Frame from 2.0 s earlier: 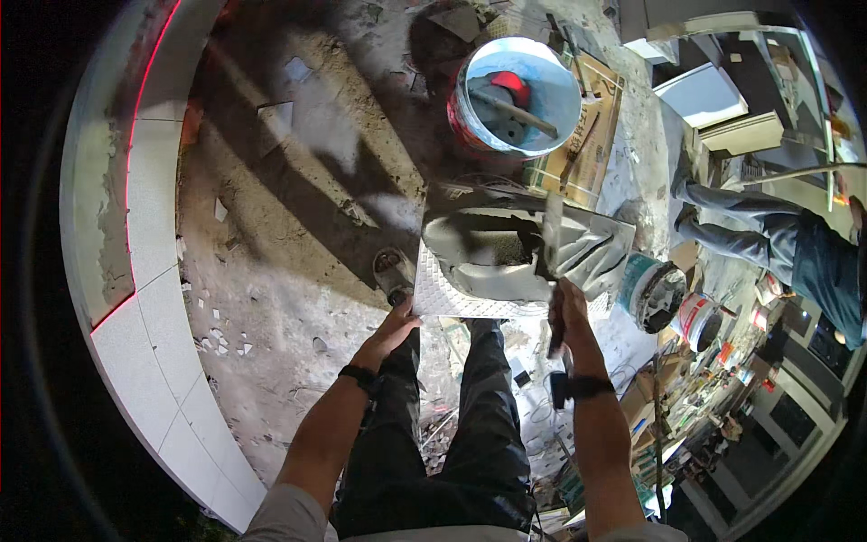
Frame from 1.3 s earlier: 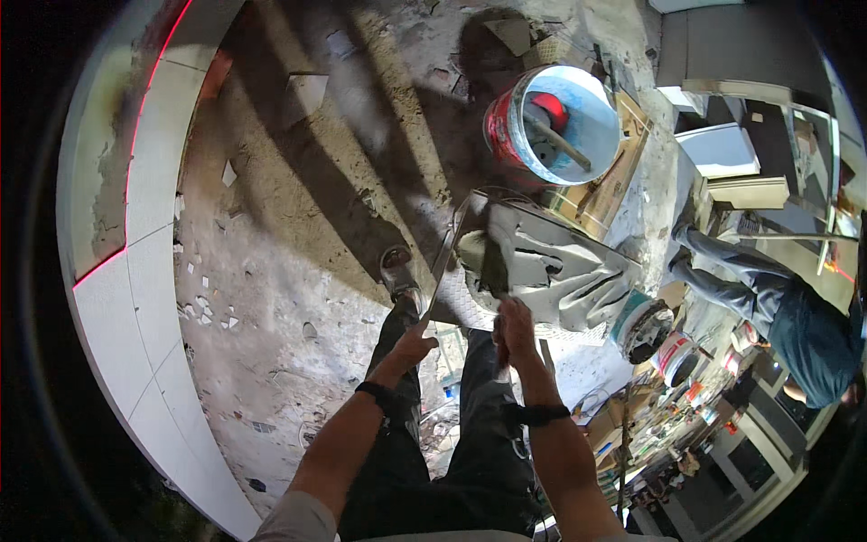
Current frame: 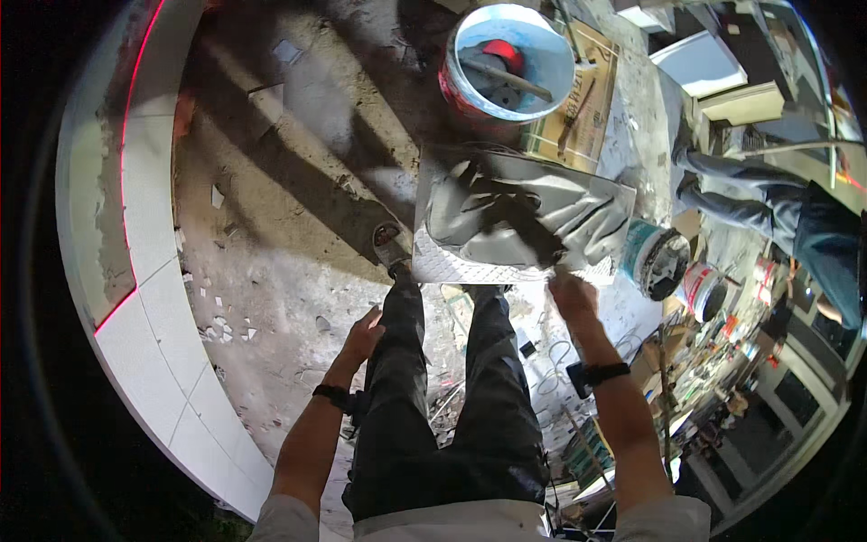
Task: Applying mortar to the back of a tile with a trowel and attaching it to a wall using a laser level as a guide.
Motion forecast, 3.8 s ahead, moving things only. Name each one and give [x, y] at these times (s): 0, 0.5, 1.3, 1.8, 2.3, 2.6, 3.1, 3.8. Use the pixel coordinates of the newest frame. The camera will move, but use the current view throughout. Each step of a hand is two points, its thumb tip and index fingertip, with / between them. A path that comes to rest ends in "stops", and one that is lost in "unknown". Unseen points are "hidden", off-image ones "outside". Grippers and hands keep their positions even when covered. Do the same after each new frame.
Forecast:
flat-bladed trowel with wooden handle: [545, 248] [469, 293] [478, 298] [568, 271] [623, 254] [602, 290] [629, 286] [645, 209]
left hand: [383, 329]/[380, 312] [366, 343]/[361, 326] [371, 341]/[366, 324] [361, 342]/[359, 325] [370, 338]/[368, 325] [435, 342]/[424, 325] [464, 349]/[455, 337] [501, 352]/[490, 337]
right hand: [548, 284]/[556, 281] [483, 318]/[489, 322] [487, 332]/[494, 327] [572, 290]/[581, 287] [627, 276]/[632, 270] [617, 298]/[614, 304] [636, 294]/[637, 295] [656, 219]/[655, 216]

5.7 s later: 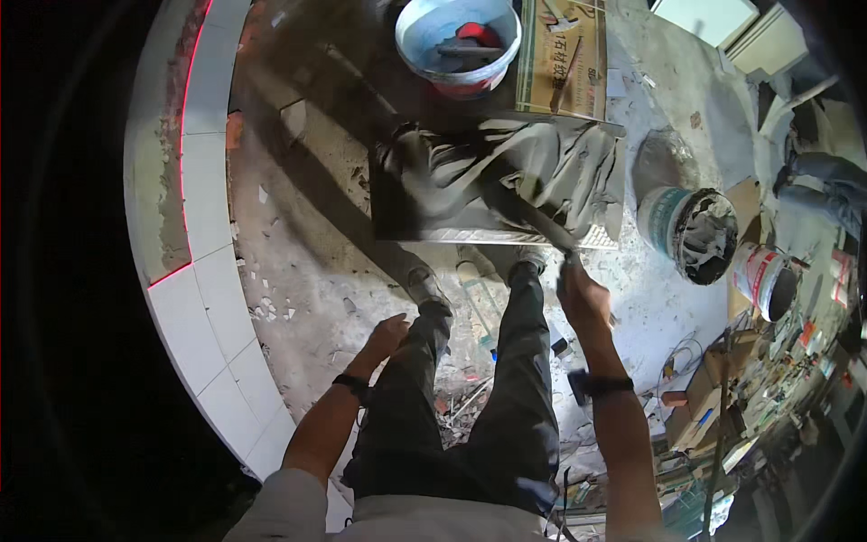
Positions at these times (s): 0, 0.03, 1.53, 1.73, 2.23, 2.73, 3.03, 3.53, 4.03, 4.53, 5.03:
flat-bladed trowel with wooden handle: [553, 234] [543, 232] [487, 196] [463, 211] [444, 199] [421, 196] [471, 198] [585, 205] [449, 244] [419, 250] [410, 249]
left hand: [403, 332]/[403, 318] [393, 334]/[394, 318] [364, 370]/[367, 361] [366, 367]/[370, 358] [373, 366]/[377, 357] [368, 370]/[370, 361] [368, 362]/[371, 354] [392, 352]/[394, 343] [387, 341]/[390, 330] [356, 374]/[358, 367] [371, 352]/[373, 342]
right hand: [565, 287]/[575, 278] [553, 285]/[563, 277] [486, 228]/[501, 223] [469, 215]/[466, 225] [440, 219]/[455, 217] [431, 203]/[429, 208] [467, 213]/[488, 211] [592, 219]/[601, 225] [460, 252]/[461, 265] [401, 266]/[418, 269] [438, 278]/[445, 273]

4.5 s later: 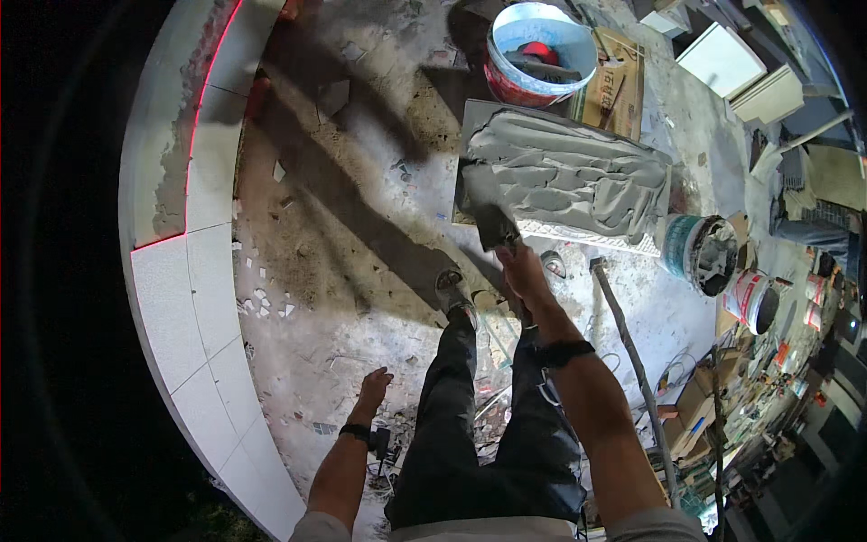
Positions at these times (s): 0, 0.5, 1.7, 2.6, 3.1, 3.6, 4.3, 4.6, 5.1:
flat-bladed trowel with wooden handle: [501, 234] [477, 236] [631, 271] [514, 272] [458, 250] [596, 238] [677, 305] [682, 262] [680, 252]
left hand: [376, 380]/[374, 373] [404, 353]/[403, 342] [492, 326]/[486, 316] [454, 345]/[450, 336] [395, 374]/[389, 366] [414, 353]/[413, 346] [439, 290]/[431, 284] [426, 258]/[418, 253] [392, 269]/[386, 262]
right hand: [483, 249]/[492, 255] [508, 267]/[512, 264] [646, 280]/[639, 287] [526, 281]/[521, 295] [467, 273]/[477, 276] [606, 265]/[612, 262] [685, 317]/[681, 323] [696, 281]/[693, 282] [693, 263]/[690, 269]

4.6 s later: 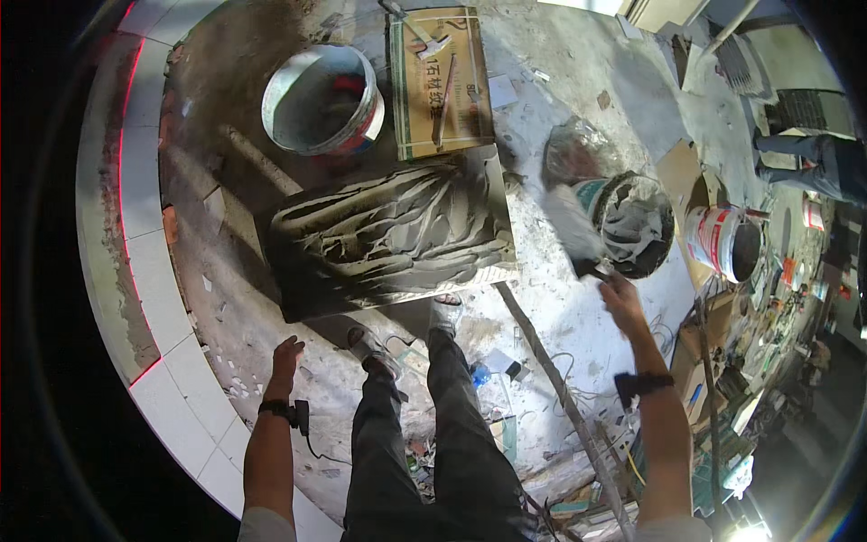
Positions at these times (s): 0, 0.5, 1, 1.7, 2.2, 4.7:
flat-bladed trowel with wooden handle: [587, 257] [588, 241] [655, 266] [655, 266] hidden hidden
large rectangular tile with mortar-coated back: [392, 232] [392, 232] [392, 232] [379, 252] [332, 290] [329, 272]
left hand: [298, 341]/[298, 333] [280, 355]/[280, 347] [278, 299]/[287, 300] [274, 324]/[281, 323] [214, 353]/[231, 347] [289, 366]/[295, 361]
right hand: [603, 285]/[604, 284] [603, 255]/[603, 261] [550, 277]/[555, 257] [511, 300]/[513, 279] [548, 266]/[544, 251] [480, 389]/[484, 365]

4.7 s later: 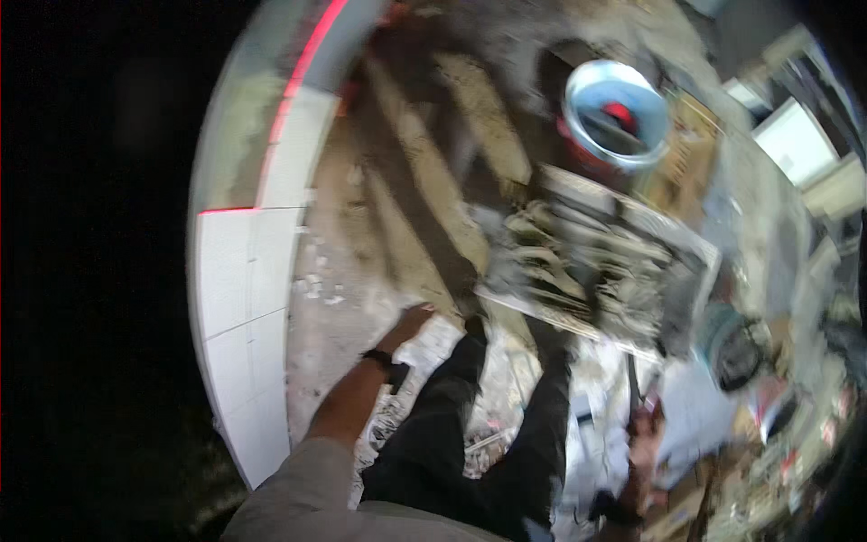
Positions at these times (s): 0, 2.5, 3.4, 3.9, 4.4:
large rectangular tile with mortar-coated back: [593, 274] [614, 284] [556, 288] [290, 277] [223, 247]
left hand: [459, 316]/[463, 314] [522, 228]/[522, 223] [431, 256]/[456, 236] [174, 256]/[199, 211] [192, 226]/[206, 202]
right hand: [657, 421]/[664, 406] [651, 333]/[648, 331] [688, 259]/[666, 252] [759, 225]/[680, 226] [466, 4]/[428, 71]

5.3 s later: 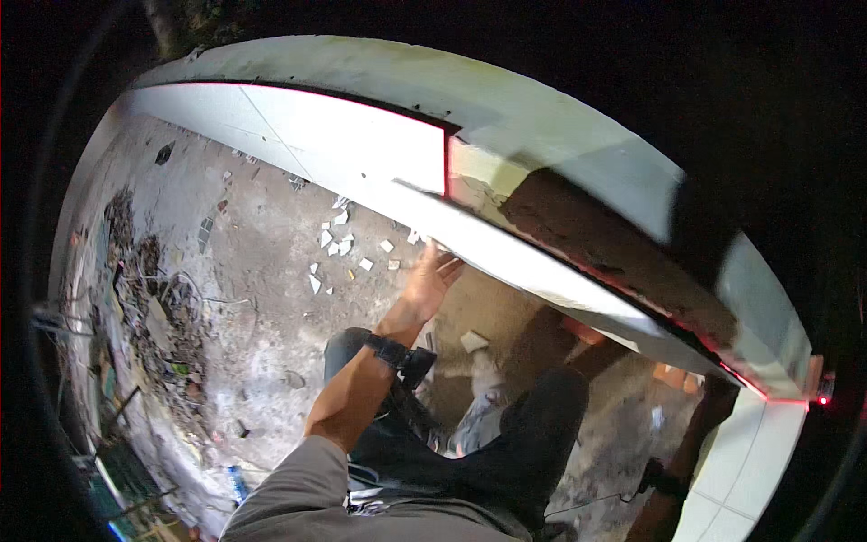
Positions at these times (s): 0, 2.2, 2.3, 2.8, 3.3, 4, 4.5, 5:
large rectangular tile with mortar-coated back: [569, 285] [563, 226] [561, 230] [583, 244] [597, 249] [596, 227] [594, 221] [588, 227]
left hand: [426, 241]/[452, 241] [478, 203]/[475, 207] [477, 200]/[477, 207] [465, 189]/[479, 200] [480, 190]/[448, 179] [457, 182]/[450, 176] [465, 180]/[430, 166] [457, 179]/[437, 175]
right hand: [714, 377]/[727, 372] [700, 302]/[708, 304] [698, 297]/[708, 302] [692, 302]/[707, 309] [645, 286]/[676, 298] [623, 277]/[652, 278] [622, 272]/[647, 273] [623, 275]/[644, 274]

